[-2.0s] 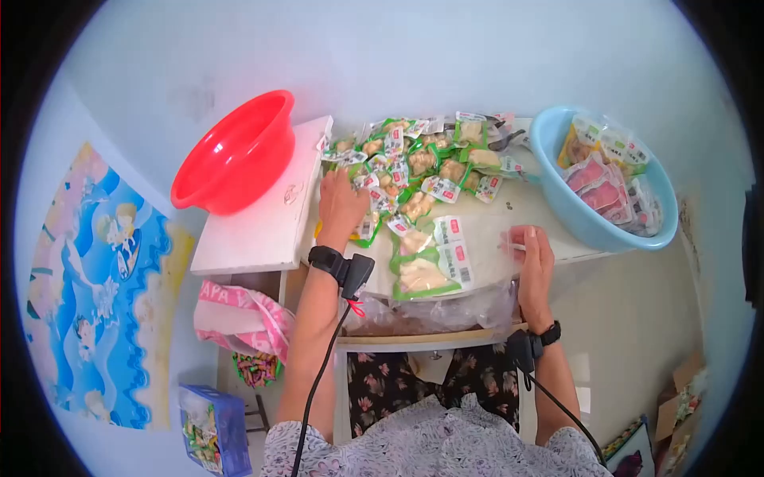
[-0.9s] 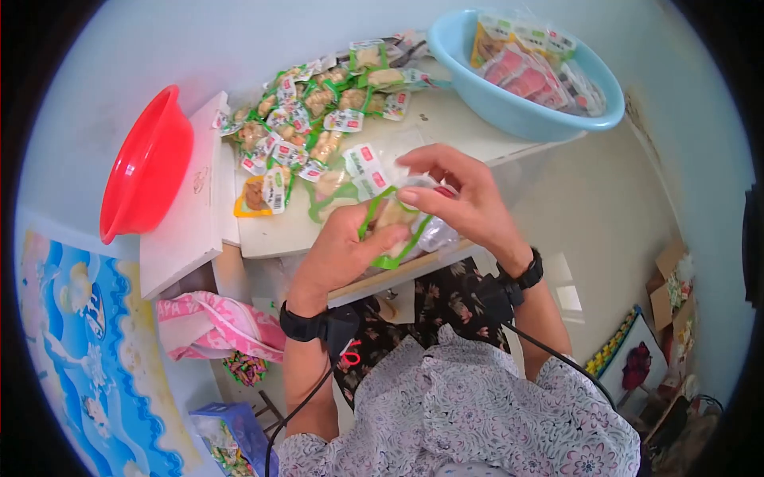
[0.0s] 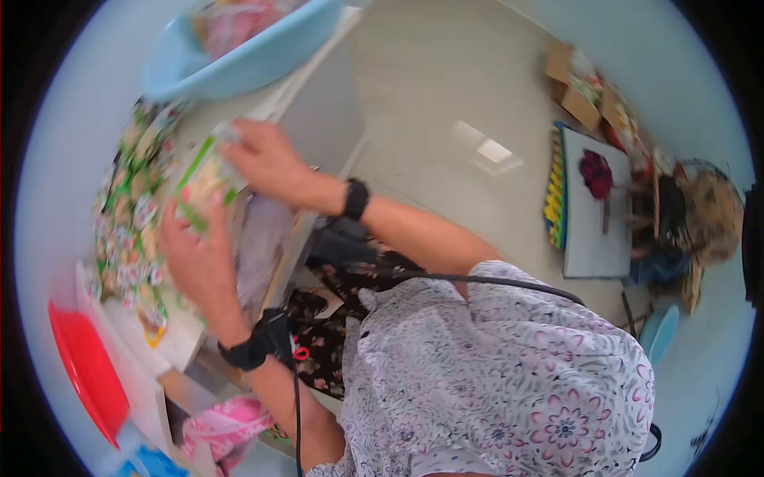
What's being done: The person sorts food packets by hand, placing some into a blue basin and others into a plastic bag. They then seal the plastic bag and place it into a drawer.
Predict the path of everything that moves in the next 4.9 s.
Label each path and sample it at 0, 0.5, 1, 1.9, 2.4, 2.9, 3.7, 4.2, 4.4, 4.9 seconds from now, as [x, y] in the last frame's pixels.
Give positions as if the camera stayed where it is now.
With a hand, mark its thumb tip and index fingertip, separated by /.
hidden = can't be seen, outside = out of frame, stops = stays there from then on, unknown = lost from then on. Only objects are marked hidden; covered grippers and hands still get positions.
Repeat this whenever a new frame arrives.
clear plastic bag: [209, 203] [195, 232] [165, 296] [179, 260] [176, 260] [175, 258] [177, 261] [174, 261] [163, 259] [173, 261]
green-edged food packet: [210, 181] [194, 201] [143, 294] [157, 271] [155, 268] [155, 268] [155, 268] [155, 268] [155, 268] [164, 261]
green-edged food packet: [150, 139] [150, 139] [150, 139] [150, 139] [150, 139] [146, 150] [155, 143] [204, 124] [242, 151] [228, 140]
left hand: [215, 199]/[180, 198] [186, 213]/[173, 199] [198, 219]/[161, 194] [199, 297]/[144, 291] [199, 294]/[161, 283] [199, 293]/[162, 284] [193, 294]/[160, 287] [189, 298]/[150, 297] [193, 251]/[156, 258] [199, 238]/[193, 245]
right hand: [225, 147]/[234, 141] [210, 172]/[215, 165] [185, 215]/[184, 206] [187, 203]/[181, 191] [158, 143]/[145, 120] [164, 141]/[169, 132] [163, 149]/[164, 136] [214, 124]/[217, 106] [252, 143]/[253, 126] [256, 96]/[261, 89]

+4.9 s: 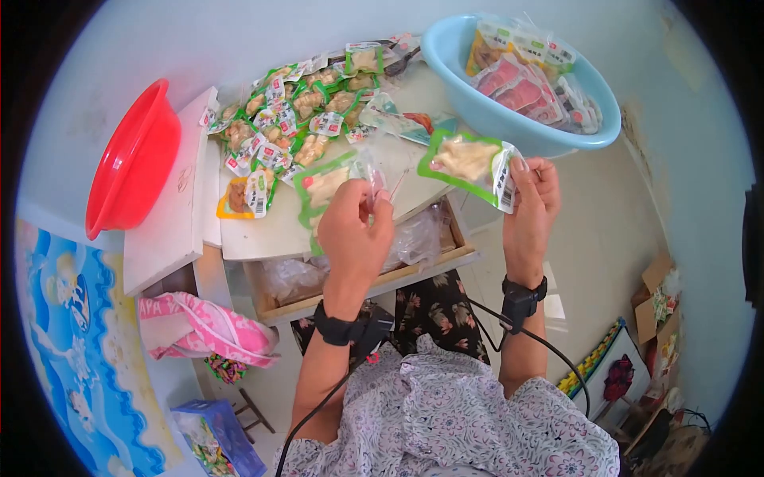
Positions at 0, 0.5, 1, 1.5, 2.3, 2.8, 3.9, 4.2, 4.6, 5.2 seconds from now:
clear plastic bag: [344, 191] [340, 201] [337, 211] [354, 213] [348, 208] [351, 203] [358, 182] [352, 186] [320, 181] [307, 162]
green-edged food packet: [331, 181] [325, 189] [318, 199] [330, 190] [329, 185] [331, 186] [334, 165] [331, 170] [302, 169] [317, 170]
green-edged food packet: [470, 165] [411, 190] [386, 190] [364, 224] [352, 224] [355, 224] [366, 201] [362, 205] [338, 200] [296, 195]
left hand: [383, 199]/[373, 199] [397, 204]/[395, 195] [404, 218]/[396, 196] [343, 257]/[290, 204] [359, 240]/[339, 210] [359, 238]/[345, 208] [363, 223]/[348, 185] [359, 228]/[344, 191] [338, 237]/[309, 203] [292, 244]/[252, 217]
right hand: [519, 163]/[525, 162] [453, 168]/[461, 163] [424, 173]/[424, 169] [395, 202]/[397, 193] [403, 190]/[402, 181] [372, 182]/[383, 181] [388, 163]/[417, 139] [373, 168]/[395, 155] [335, 131]/[353, 133] [339, 96]/[336, 107]

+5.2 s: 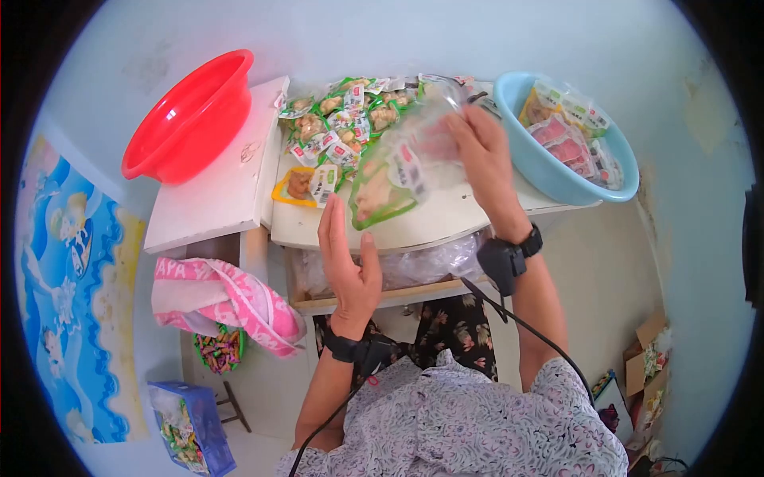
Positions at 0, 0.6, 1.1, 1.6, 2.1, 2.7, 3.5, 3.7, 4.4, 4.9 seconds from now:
clear plastic bag: [403, 165] [424, 198] [435, 192] [451, 184] [447, 191] [438, 190] [428, 196] [416, 199] [412, 192] [407, 185]
green-edged food packet: [384, 191] [410, 219] [409, 216] [409, 216] [409, 216] [409, 216] hidden hidden hidden hidden
green-edged food packet: [435, 91] [435, 91] [435, 91] [448, 91] [436, 80] [482, 237] [503, 197] [481, 204] [409, 179] hidden
left hand: [369, 235]/[339, 199] [359, 184]/[348, 160] [430, 115]/[422, 91] [452, 107]/[438, 86] [429, 85]/[427, 78] [471, 236]/[473, 217] [475, 214]/[461, 184] [475, 212]/[465, 189] [482, 190]/[484, 184] [415, 222]/[407, 201]
right hand: [447, 119]/[439, 127] [513, 173]/[498, 176] [511, 175]/[497, 179] [506, 178]/[498, 173] [502, 180]/[499, 174] [508, 219]/[500, 214] [529, 193]/[522, 192] [510, 193]/[504, 196] [448, 181]/[448, 164] [479, 165]/[481, 163]

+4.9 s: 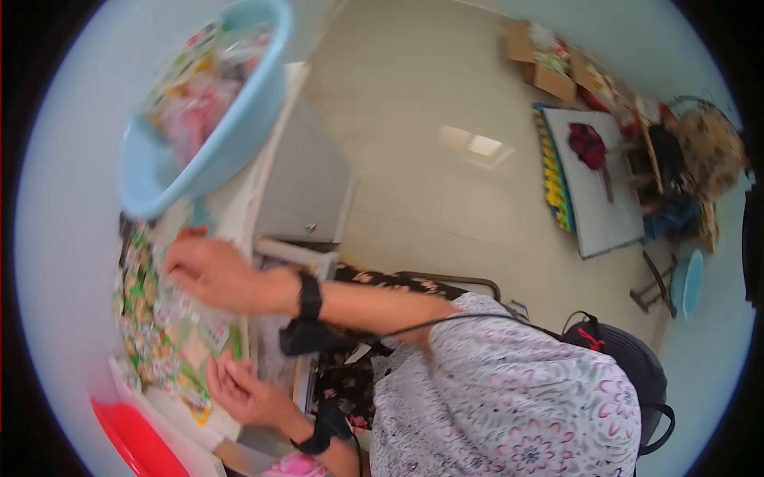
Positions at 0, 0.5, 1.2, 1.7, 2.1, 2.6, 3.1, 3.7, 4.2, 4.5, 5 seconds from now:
clear plastic bag: [201, 328] [207, 359] [209, 341] stops
white bucket with green label: hidden [516, 306] [516, 306] [516, 306] [516, 306] [516, 306] [518, 314] [512, 316] [503, 296] [495, 289] [486, 281]
black waist pouch: [591, 336] [591, 336] [591, 336] [591, 336] [591, 336] [591, 336] [591, 336] [591, 336] [538, 337] [544, 332] [547, 329]
left hand: [227, 363]/[208, 358] [305, 369]/[283, 347] [347, 401]/[329, 383] [376, 378]/[369, 341] [407, 340]/[413, 300] [418, 326]/[428, 288] [422, 327]/[431, 287] [415, 322]/[421, 289] [404, 325]/[409, 293] [400, 329]/[404, 298] [397, 332]/[399, 302]
right hand: [178, 277]/[177, 272] [128, 271]/[130, 270] [290, 366]/[274, 365] [420, 232]/[424, 239] [513, 280]/[517, 282] [544, 356]/[543, 354] [546, 371]/[545, 366] [548, 362]/[545, 362] [539, 335]/[543, 330] [532, 322]/[534, 318] [526, 310]/[527, 308]

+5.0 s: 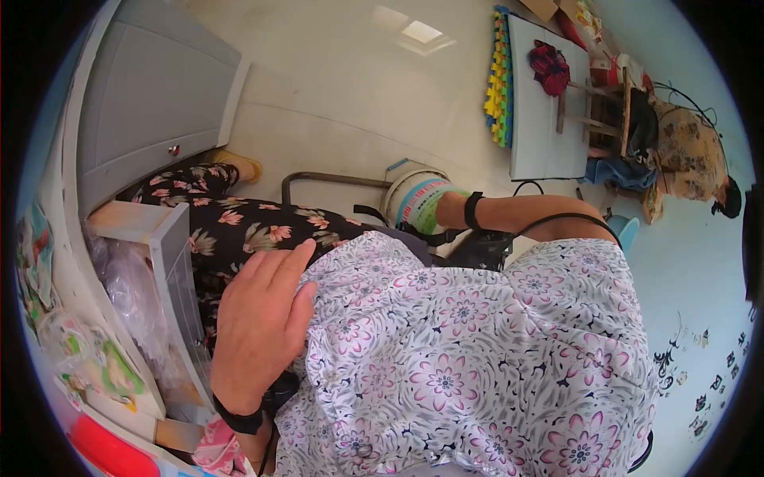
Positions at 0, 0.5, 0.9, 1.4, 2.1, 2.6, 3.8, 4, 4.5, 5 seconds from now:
white bucket with green label: [423, 203] [464, 205] [441, 209] [437, 207] [430, 186] [402, 186] [382, 169] stops
black waist pouch: [477, 250] [475, 247] [465, 251] [463, 251] [451, 219] [421, 194] [435, 165] stops
left hand: [306, 292]/[305, 246] [320, 267]/[337, 224] [350, 243]/[365, 207] [393, 214]/[399, 196] [390, 221]/[396, 187] [360, 203]/[363, 174] [399, 317]/[437, 254] [440, 379]/[488, 353] [542, 358]/[607, 344] unknown
right hand: [450, 221]/[451, 218] [510, 217]/[516, 213] [483, 274]/[482, 270] [482, 271]/[482, 258] [479, 237]/[477, 214] [455, 208]/[451, 185] [375, 76]/[365, 82] [247, 231]/[243, 226] [314, 370]/[307, 359] [297, 389]/[293, 389]

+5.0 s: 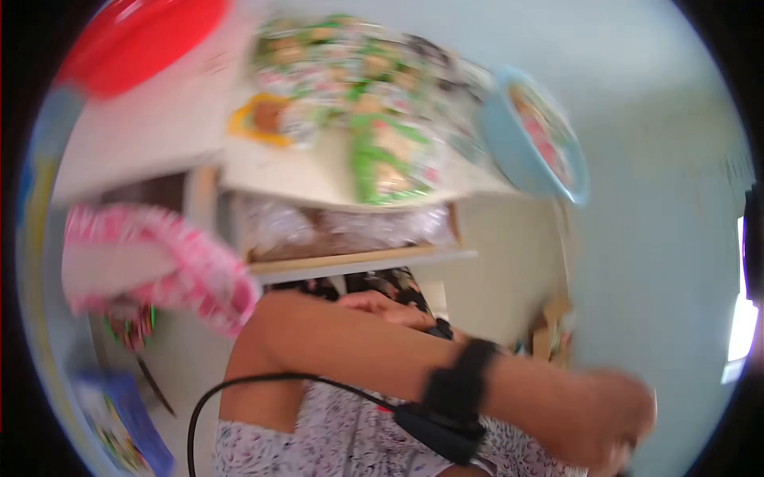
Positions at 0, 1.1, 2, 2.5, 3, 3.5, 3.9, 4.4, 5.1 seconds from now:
left hand: [620, 436]/[637, 415] [332, 322]/[363, 321] [374, 312]/[380, 308] [334, 320]/[337, 315] [365, 309]/[366, 310] [415, 301]/[415, 301] [389, 308]/[388, 308] stops
right hand: [346, 336]/[331, 334] outside [334, 443]/[318, 441] [289, 297]/[267, 284] [321, 416]/[288, 406] [337, 421]/[309, 404] [494, 306]/[489, 309] [470, 353]/[460, 361] [463, 355]/[454, 357]

